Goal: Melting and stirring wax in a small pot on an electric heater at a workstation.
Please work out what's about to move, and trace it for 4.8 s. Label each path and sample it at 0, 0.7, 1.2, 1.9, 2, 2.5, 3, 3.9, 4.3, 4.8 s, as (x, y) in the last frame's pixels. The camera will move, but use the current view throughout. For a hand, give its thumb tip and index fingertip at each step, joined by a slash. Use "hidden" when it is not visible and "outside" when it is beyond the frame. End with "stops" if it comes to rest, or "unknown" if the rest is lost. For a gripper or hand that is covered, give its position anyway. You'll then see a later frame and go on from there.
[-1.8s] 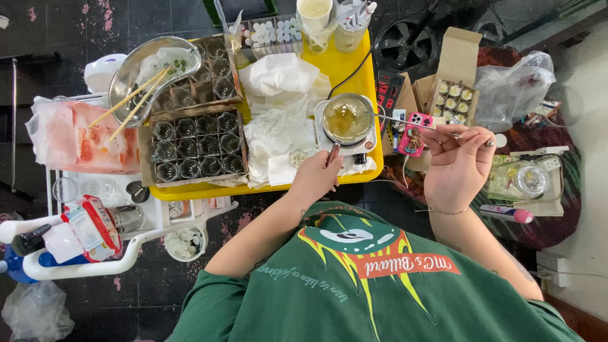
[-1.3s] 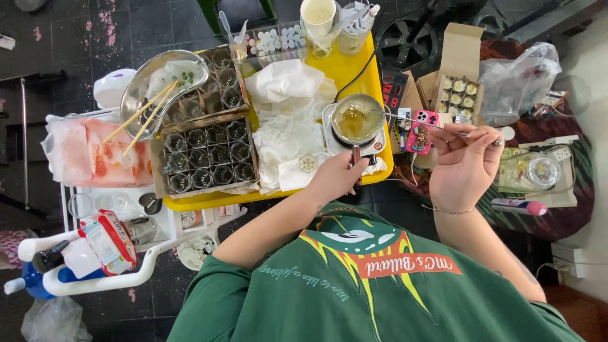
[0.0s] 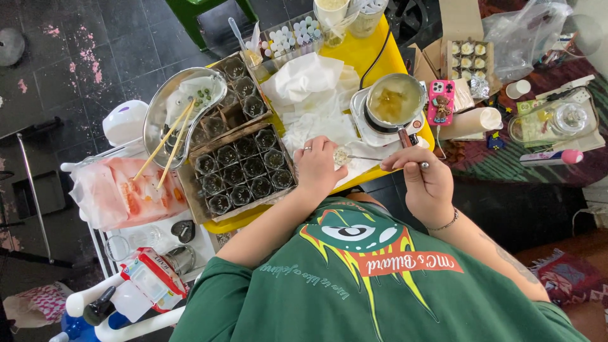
thin metal stirring spoon: (385, 161) (343, 161) (347, 160) (364, 158) (364, 165) (366, 163) (364, 163) (383, 147) (379, 150) (377, 149)
small glass candle cup: (339, 156) (323, 154) (330, 156) (340, 152) stops
left hand: (344, 170)/(335, 148) (326, 169)/(316, 148) (335, 171)/(323, 149) (346, 162)/(329, 142) (346, 164)/(329, 142) (347, 161)/(331, 146) (347, 164)/(331, 139) (345, 160)/(339, 138) (338, 176)/(342, 129) (320, 167)/(333, 131)
right hand: (407, 163)/(399, 165) (340, 163)/(335, 162) (359, 166)/(354, 167) (373, 164)/(369, 162) (371, 167)/(368, 167) (375, 166)/(373, 166) (374, 167)/(370, 166) (409, 152)/(399, 151) (401, 152)/(392, 153) (397, 150)/(389, 151)

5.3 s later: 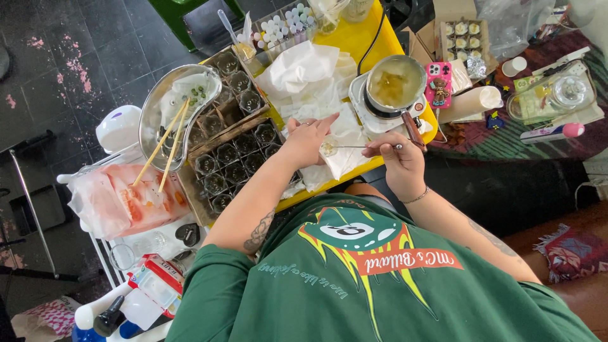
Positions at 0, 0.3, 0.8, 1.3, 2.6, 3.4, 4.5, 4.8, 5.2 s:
thin metal stirring spoon: (362, 147) (361, 150) (376, 147) (403, 156) (373, 158) (320, 167) (314, 151) stops
small glass candle cup: (329, 146) (328, 146) (330, 151) (341, 161) (322, 173) (313, 165) (305, 152) stops
folded white tissue: (342, 155) (341, 154) (343, 151) (349, 158) (312, 174) (311, 168) (308, 166) (313, 166) (313, 166)
left hand: (323, 167)/(336, 116) (327, 162)/(329, 139) (338, 168)/(331, 138) (342, 173)/(344, 144) (332, 186)/(314, 156) (319, 179)/(306, 154) (315, 162)/(297, 145) stops
right hand: (383, 147)/(374, 146) (376, 152)/(368, 153) (407, 148)/(394, 149) (451, 167)/(428, 158) (421, 165)/(403, 157) (330, 171)/(326, 171) (317, 149)/(314, 153) (313, 153)/(309, 151) (316, 153)/(311, 147)

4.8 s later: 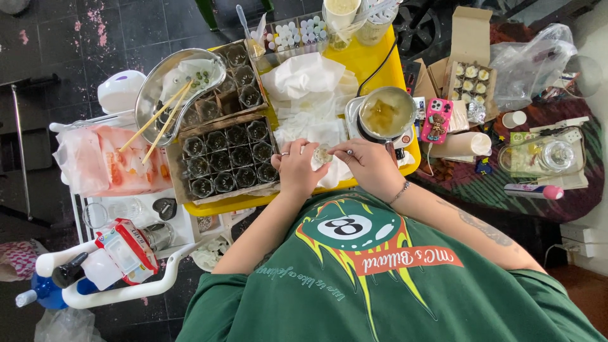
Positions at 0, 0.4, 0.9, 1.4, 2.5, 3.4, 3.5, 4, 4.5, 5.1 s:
thin metal stirring spoon: (335, 153) (339, 156) (353, 150) (376, 143) (345, 151) (342, 153) (341, 152) (346, 147) (349, 148) (361, 141)
small glass candle cup: (323, 155) (325, 155) (326, 151) (333, 148) (322, 156) stops
left hand: (327, 167)/(317, 148) (329, 168)/(318, 147) (330, 165)/(320, 144) (339, 163)/(329, 139) (328, 168)/(317, 147) (325, 170)/(313, 144) (323, 169)/(314, 147) (326, 164)/(320, 144) stops
right hand: (338, 155)/(333, 153) (341, 157)/(336, 149) (364, 145)/(356, 138) (397, 139)/(386, 137) (350, 154)/(344, 151) (347, 159)/(340, 152) (345, 158)/(338, 149) (353, 147)/(349, 139) (359, 150)/(353, 143) (374, 143)/(369, 137)

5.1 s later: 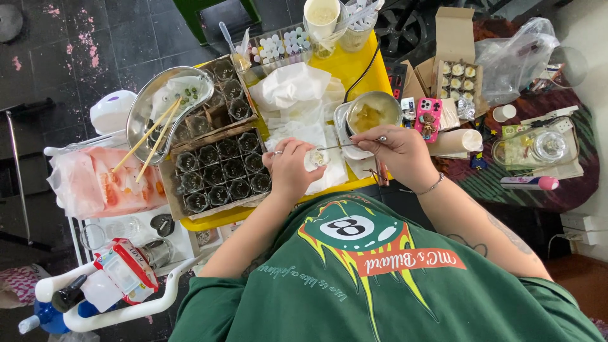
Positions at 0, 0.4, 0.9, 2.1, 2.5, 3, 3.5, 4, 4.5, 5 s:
thin metal stirring spoon: (350, 144) (408, 126) (442, 116) (420, 116) (340, 150) (328, 159) (333, 154) (333, 155) (355, 131) (388, 129)
small glass candle cup: (315, 159) (343, 127) hidden (351, 111) (315, 154) (313, 159) (318, 161) (322, 162) (281, 142) hidden
left hand: (323, 170)/(312, 150) (343, 144)/(340, 119) (367, 107)/(372, 99) (347, 133)/(341, 111) (320, 166)/(311, 147) (320, 173)/(307, 152) (320, 172)/(308, 161) (318, 172)/(313, 158) (286, 149)/(270, 142) (240, 119)/(219, 111)
right hand: (363, 145)/(357, 140) (427, 128)/(421, 123) (461, 119)/(455, 113) (452, 115)/(443, 108) (348, 155)/(340, 148) (331, 165)/(322, 158) (339, 157)/(332, 149) (339, 158)/(332, 151) (376, 135)/(367, 130) (415, 132)/(408, 126)

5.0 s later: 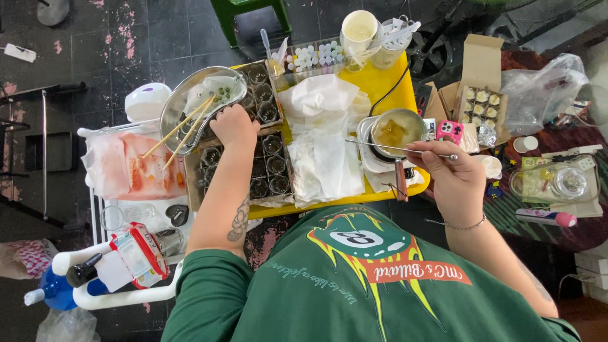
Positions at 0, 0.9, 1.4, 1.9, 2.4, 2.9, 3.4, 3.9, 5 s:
thin metal stirring spoon: (399, 148) (444, 142) (418, 154) (400, 148) (423, 151) (418, 137) (406, 161) (418, 156) (423, 94)
left hand: (257, 123)/(237, 114) (391, 177)/(388, 188) (395, 177)/(390, 189) (331, 181)/(327, 157) (327, 172)/(327, 175) (326, 173)/(333, 172) (329, 175)/(326, 178) (334, 175)/(332, 172) (346, 182)/(340, 171)
right hand: (426, 154)/(419, 147) (469, 145)/(464, 144) (426, 159)/(428, 157) (410, 161)/(398, 157) (446, 153)/(436, 153) (429, 138)/(425, 135) (418, 180)/(403, 173) (427, 169)/(415, 165) (431, 76)/(425, 78)

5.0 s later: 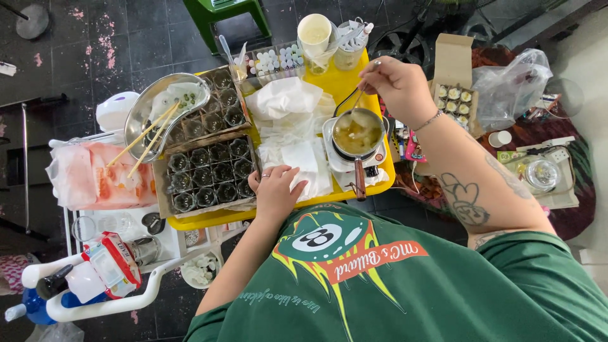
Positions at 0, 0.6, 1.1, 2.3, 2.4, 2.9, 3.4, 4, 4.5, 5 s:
thin metal stirring spoon: (363, 93) (379, 115) (374, 136) (358, 121) (363, 128) (354, 131) (355, 140) (360, 116) (363, 121) (368, 123)
folded white tissue: (300, 166) (300, 166) (300, 166) (300, 166) (300, 166) (300, 166) (300, 166) (300, 166) (242, 138) (289, 159)
small steel pot with wooden handle: (358, 133) (358, 133) (358, 133) (347, 133) (347, 134) (347, 135) (346, 133) stops
left hand: (303, 183)/(297, 171) (304, 182)/(299, 172) (304, 184)/(300, 173) (355, 192)/(355, 186) (355, 192)/(354, 187) (351, 195)/(346, 190) (346, 193)/(339, 190) (347, 187)/(347, 189) (261, 154)/(254, 150) (294, 175)/(296, 169)
right hand: (369, 75)/(364, 78) (392, 108)/(388, 108) (384, 134)/(380, 135) (367, 116)/(367, 109) (372, 126)/(374, 118) (361, 127)/(357, 123) (363, 144)/(363, 138) (364, 107)/(363, 101) (373, 120)/(374, 118) (376, 122)/(378, 121)

